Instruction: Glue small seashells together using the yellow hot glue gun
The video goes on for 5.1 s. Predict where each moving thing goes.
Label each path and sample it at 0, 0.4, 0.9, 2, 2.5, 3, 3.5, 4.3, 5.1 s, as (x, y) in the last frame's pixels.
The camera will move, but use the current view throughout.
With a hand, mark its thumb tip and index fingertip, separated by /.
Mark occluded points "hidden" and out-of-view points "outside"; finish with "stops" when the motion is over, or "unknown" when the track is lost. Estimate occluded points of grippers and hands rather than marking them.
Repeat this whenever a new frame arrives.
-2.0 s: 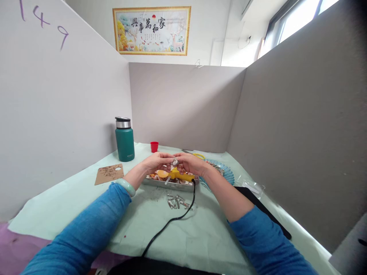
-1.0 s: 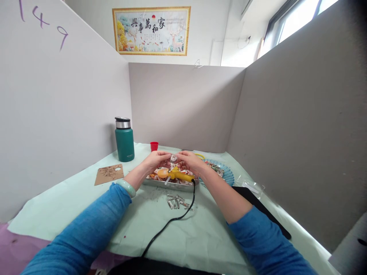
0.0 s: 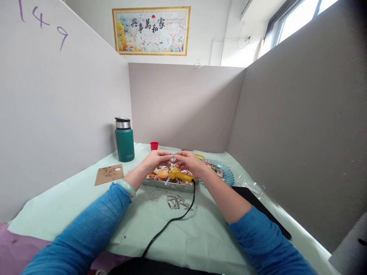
right hand: (174, 156)/(174, 158) (173, 157)/(174, 158) (173, 156)/(173, 158) (173, 156)/(173, 157) (174, 158)/(177, 154) (172, 162)/(175, 156) (171, 164)/(173, 158) (171, 166)/(172, 162) (173, 161)/(174, 160)

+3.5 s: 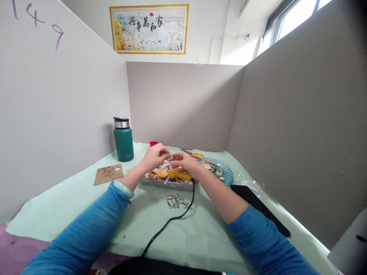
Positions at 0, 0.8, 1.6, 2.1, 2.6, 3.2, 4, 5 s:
small glued seashell cluster: (171, 157) (171, 156) (172, 155) (172, 154) (171, 154) (178, 158) stops
left hand: (168, 155)/(168, 157) (171, 155)/(168, 156) (173, 151)/(171, 154) (173, 159)/(172, 152) (172, 157)/(173, 151) (178, 163)/(177, 155) stops
right hand: (170, 163)/(172, 158) (170, 166)/(171, 161) (171, 161)/(173, 160) (173, 158)/(172, 154) (173, 160)/(172, 155) (181, 162)/(180, 157) (179, 163)/(179, 158) (183, 159)/(183, 162)

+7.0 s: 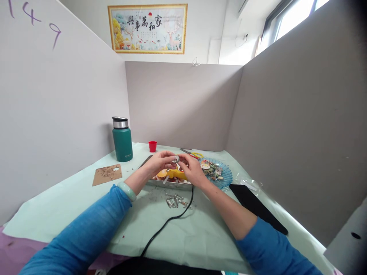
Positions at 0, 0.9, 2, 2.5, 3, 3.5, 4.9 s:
small glued seashell cluster: (176, 159) (175, 160) (175, 160) (190, 154) (202, 163) hidden hidden
left hand: (176, 157)/(175, 157) (176, 161)/(173, 158) (176, 160)/(174, 159) (176, 157)/(174, 158) (176, 157)/(172, 159) (176, 158)/(172, 160) (164, 150)/(161, 155)
right hand: (180, 163)/(176, 158) (179, 164)/(174, 158) (177, 165)/(175, 159) (192, 156)/(190, 153) (205, 164)/(203, 164) (203, 168)/(199, 167) (178, 181)/(181, 172)

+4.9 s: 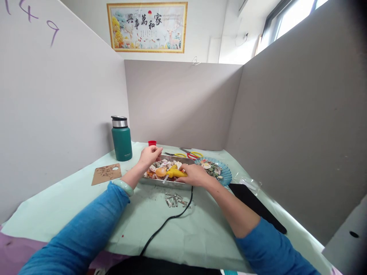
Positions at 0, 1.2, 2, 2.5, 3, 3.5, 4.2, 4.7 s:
yellow hot glue gun: (175, 173) (188, 153) (186, 154) (188, 154) (187, 154) (186, 155) (190, 154) (189, 155)
orange scallop shell: (161, 172) (167, 163) (150, 163) stops
left hand: (164, 149)/(160, 154) (170, 167)/(168, 163) (175, 179)/(178, 176) (162, 170)/(162, 168) (163, 171)/(165, 171) (163, 172)/(164, 173) (178, 166)/(177, 168) (167, 166)/(169, 168)
right hand: (177, 180)/(180, 172) (182, 159)/(184, 161) (180, 160)/(183, 163) (181, 161)/(183, 162) (181, 161)/(183, 162) (180, 161)/(182, 162) (181, 163)/(185, 159) (181, 164)/(184, 160)

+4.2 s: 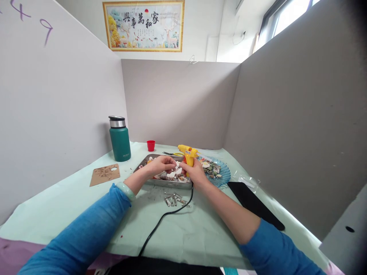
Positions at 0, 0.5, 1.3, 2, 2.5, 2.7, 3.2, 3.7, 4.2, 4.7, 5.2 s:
left hand: (177, 166)/(176, 168) (167, 166)/(168, 168) (171, 171)/(173, 173) (170, 170)/(171, 172) (175, 162)/(176, 165) (174, 161)/(176, 165) (176, 166)/(178, 166) (179, 172)/(180, 173) (174, 169)/(174, 171) (180, 176)/(180, 176) (181, 168)/(179, 168)

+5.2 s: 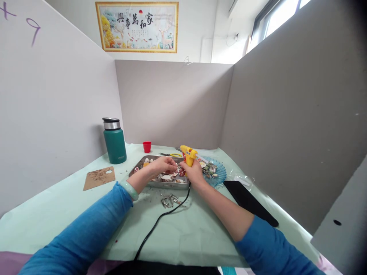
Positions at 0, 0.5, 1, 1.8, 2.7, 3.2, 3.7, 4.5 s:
left hand: (177, 169)/(176, 169) (179, 165)/(175, 164) (180, 168)/(177, 167) (172, 167)/(176, 166) (162, 169)/(165, 168) (169, 168)/(171, 167) (171, 163)/(172, 164) (171, 167)/(171, 166)

